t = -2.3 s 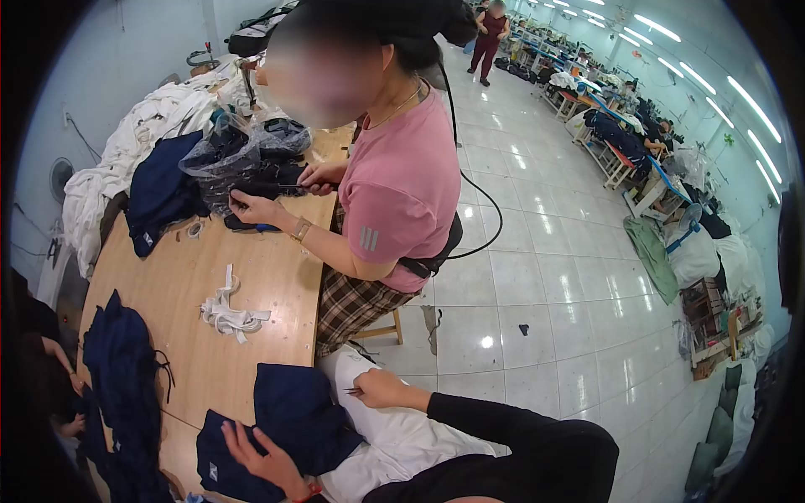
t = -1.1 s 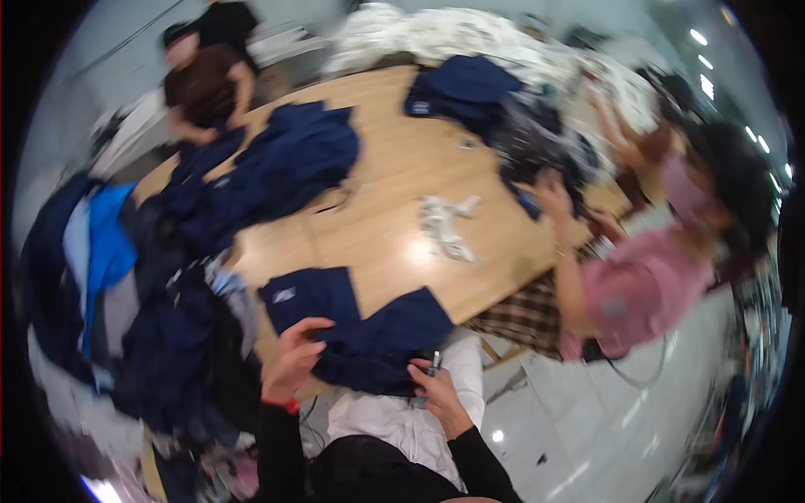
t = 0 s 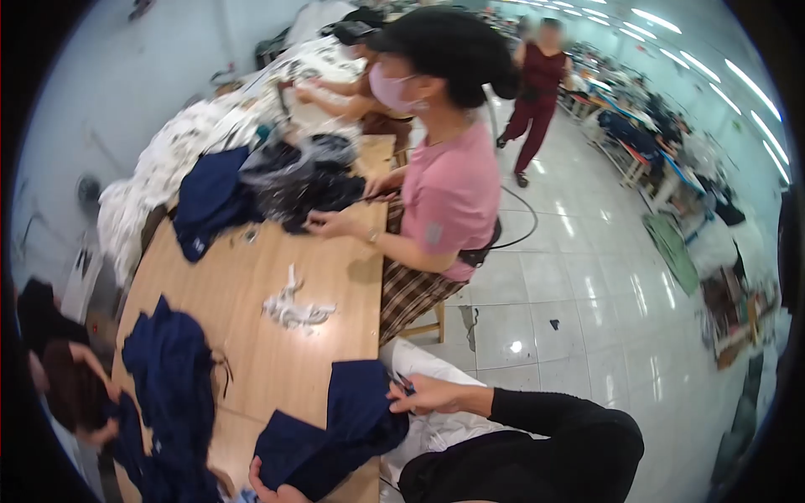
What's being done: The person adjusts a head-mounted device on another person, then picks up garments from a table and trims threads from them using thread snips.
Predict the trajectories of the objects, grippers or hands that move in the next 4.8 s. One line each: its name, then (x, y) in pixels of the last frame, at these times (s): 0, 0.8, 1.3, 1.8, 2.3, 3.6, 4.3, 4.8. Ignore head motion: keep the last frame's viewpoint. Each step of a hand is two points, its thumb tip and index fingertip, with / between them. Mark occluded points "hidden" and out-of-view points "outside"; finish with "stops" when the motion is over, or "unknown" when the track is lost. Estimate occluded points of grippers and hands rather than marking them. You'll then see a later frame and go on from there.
navy blue shorts: (335, 435) (366, 418) (373, 390) (237, 396) (237, 388) stops
blue thread snips: (402, 384) hidden hidden (409, 379) hidden (725, 110) (698, 113) (697, 114)
left hand: (275, 481)/(253, 458) (276, 466)/(253, 434) (235, 426)/(218, 392) (272, 451)/(249, 449) (507, 370)/(505, 335) (742, 166)/(747, 132) (729, 135)/(723, 89) (727, 130)/(713, 82)
right hand: (392, 410)/(407, 401) (409, 422)/(408, 412) (418, 341)/(410, 321) (400, 386)/(398, 392) (502, 344)/(489, 315) unknown

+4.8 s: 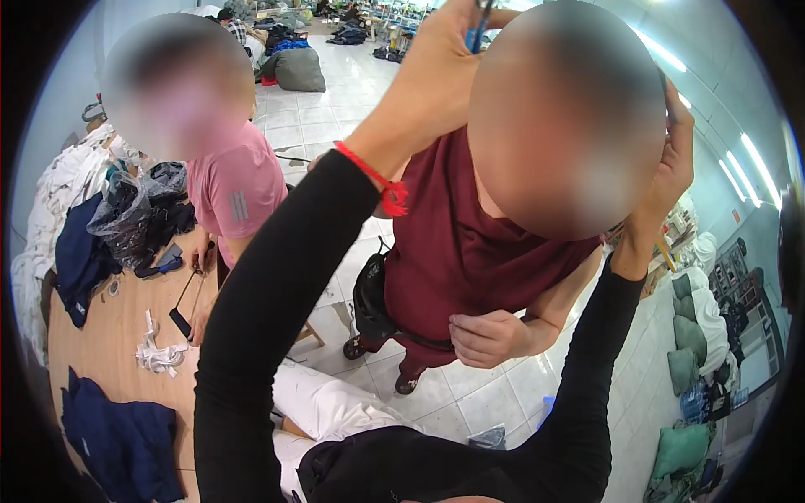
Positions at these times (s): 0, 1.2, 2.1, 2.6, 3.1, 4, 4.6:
blue thread snips: (479, 30) (212, 445) stops
left hand: (539, 35)/outside (198, 431)/(191, 414) stops
right hand: (632, 107)/(659, 80) (378, 332)/(372, 314) outside outside (282, 489)/(298, 481) (369, 281)/(358, 267) (346, 370)/(348, 369)

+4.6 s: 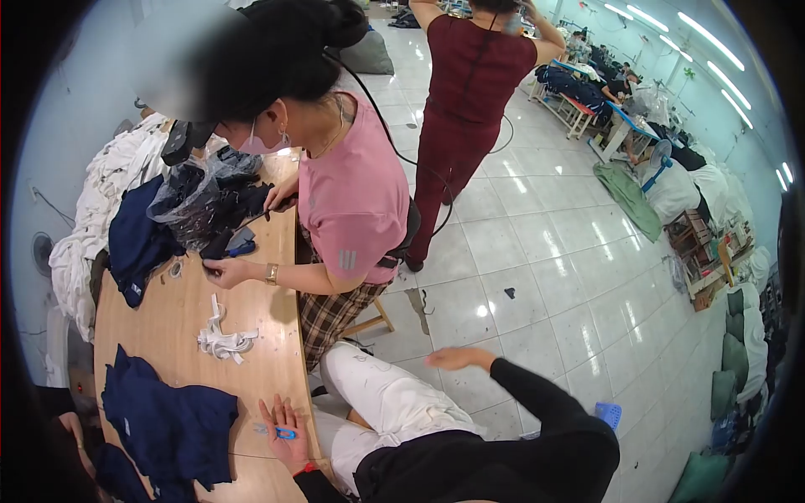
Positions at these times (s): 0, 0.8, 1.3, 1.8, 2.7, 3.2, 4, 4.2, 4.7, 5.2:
navy blue shorts: (179, 428) (179, 428) (179, 428) (179, 428) (179, 428) (179, 428) (179, 428) (179, 428) (231, 439) (263, 475)
blue thread snips: (278, 433) (277, 433) (278, 433) (279, 434) (264, 405) (256, 388) (258, 397) (257, 397) (270, 390) (277, 413)
left hand: (266, 419)/(258, 402) (264, 420)/(258, 403) (265, 419)/(259, 402) (265, 421)/(259, 403) (309, 427)/(274, 413) (235, 465)/(213, 475) (233, 461)/(212, 478) (230, 464)/(200, 468) (263, 457)/(261, 461) outside/(229, 502)
right hand: (426, 365)/(425, 363) (360, 402)/(370, 359) (359, 399)/(370, 359) (359, 400)/(369, 359) (327, 442)/(309, 436) (260, 400)/(254, 394) (249, 397)/(258, 396) (253, 398)/(259, 396) (259, 393)/(265, 397) (260, 430)/(255, 408)

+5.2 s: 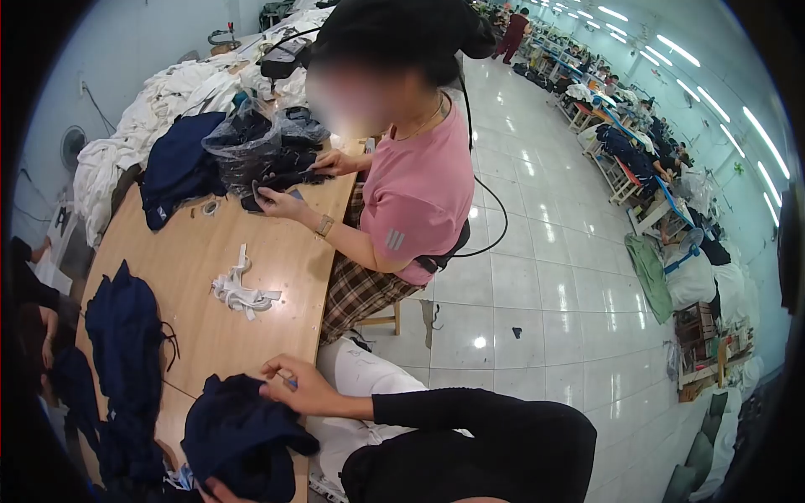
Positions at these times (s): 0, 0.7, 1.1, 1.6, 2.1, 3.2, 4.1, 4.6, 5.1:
navy blue shorts: (241, 438) (224, 420) (257, 410) (257, 416) (259, 418) (273, 417) (276, 416) (272, 420) (274, 423)
blue thread snips: (288, 382) (274, 413) (294, 420) (324, 380) (320, 360) (328, 348) (325, 351) (329, 361) (337, 362)
left hand: (207, 475)/(205, 459) (187, 472)/(184, 459) (236, 435)/(235, 429) (240, 466)/(237, 465) (223, 476)/(227, 462) outside/(224, 485) outside/(225, 484) outside/(211, 493) outside/(212, 498)
right hand: (265, 394)/(265, 371) (265, 419)/(256, 411) (294, 428)/(280, 410) (317, 391)/(319, 378) (303, 367)/(303, 371) (313, 337)/(306, 339) (311, 331)/(311, 344) (309, 331)/(310, 352) (318, 329)/(316, 352)

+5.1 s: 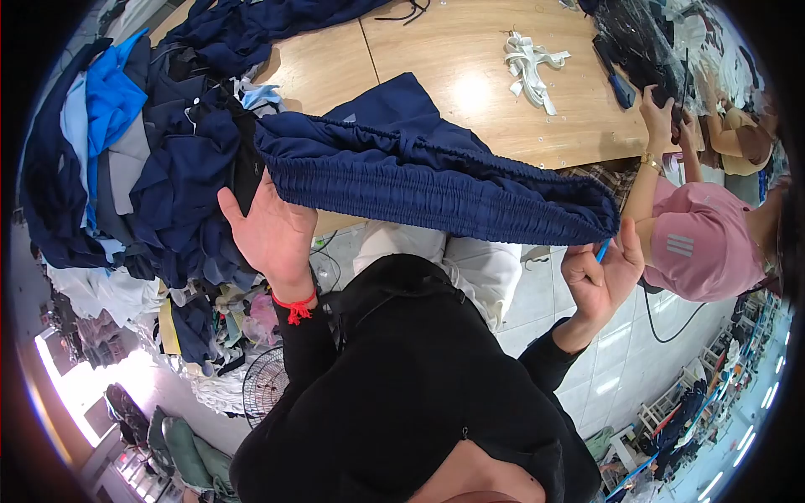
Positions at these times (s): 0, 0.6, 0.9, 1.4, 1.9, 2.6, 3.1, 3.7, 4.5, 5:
navy blue shorts: (428, 166) (413, 152) (413, 152) (415, 159) (401, 173) (399, 173) (360, 196) (398, 172) (396, 178) (402, 164)
blue thread snips: (602, 249) (519, 219) (525, 221) (567, 231) (464, 276) (483, 258) (469, 248) (478, 251) (489, 243) (472, 237)
left hand: (219, 193)/(277, 143) (341, 186)/(360, 183) (416, 184)/(422, 190) (415, 197)/(428, 199) (430, 230)/(432, 233) (421, 221)/(428, 229) (406, 216)/(414, 218) (413, 211)/(418, 221) (426, 220)/(429, 231) (394, 186)/(393, 197)
right hand: (630, 217)/(610, 223) (516, 196)/(516, 195) (523, 198)/(523, 197) (535, 217)/(534, 209) (455, 233)/(457, 221) (462, 226)/(468, 223) (436, 218)/(436, 210) (452, 249)/(478, 231) (462, 239)/(494, 222) (442, 233)/(460, 198)

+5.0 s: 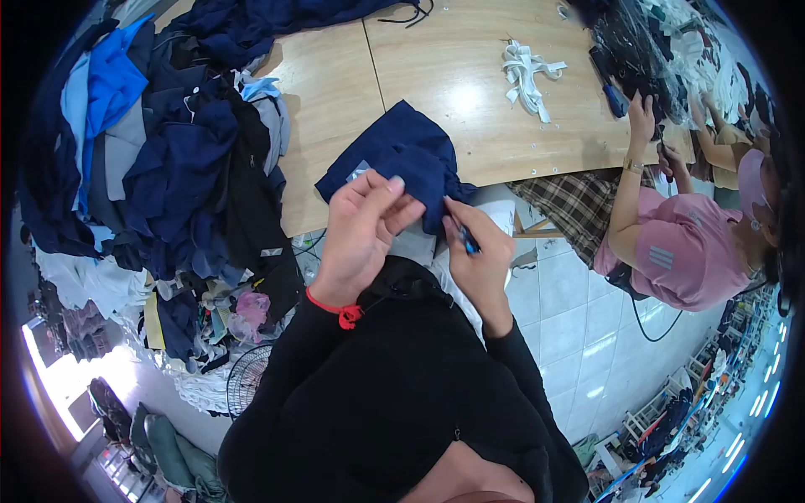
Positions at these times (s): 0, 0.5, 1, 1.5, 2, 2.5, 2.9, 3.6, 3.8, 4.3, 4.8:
navy blue shorts: (400, 161) (405, 171) (402, 173) (409, 164) (438, 195) (451, 233) (451, 227) (472, 209) (470, 207) (437, 186) (422, 186)
blue thread snips: (465, 236) (465, 226) (474, 235) (438, 222) (547, 243) (564, 263) (561, 256) (568, 245) (569, 241) (512, 283) (477, 271)
left hand: (392, 181)/(391, 192) (336, 156)/(339, 158) (334, 161)/(336, 165) (367, 170)/(367, 177) (464, 218)/(459, 224) (412, 181)/(421, 192) (425, 178)/(434, 186) (450, 177)/(453, 181) (457, 181)/(462, 187) (468, 210)/(450, 234) (461, 212)/(436, 236)
right hand: (436, 231)/(455, 198) (451, 217)/(453, 204) (462, 220)/(483, 202) (442, 211)/(442, 187) (518, 228)/(508, 230) (532, 246)/(520, 243) (532, 238)/(521, 237) (542, 225)/(533, 225) (542, 224)/(532, 224) (471, 248)/(484, 235) (468, 254)/(468, 242)

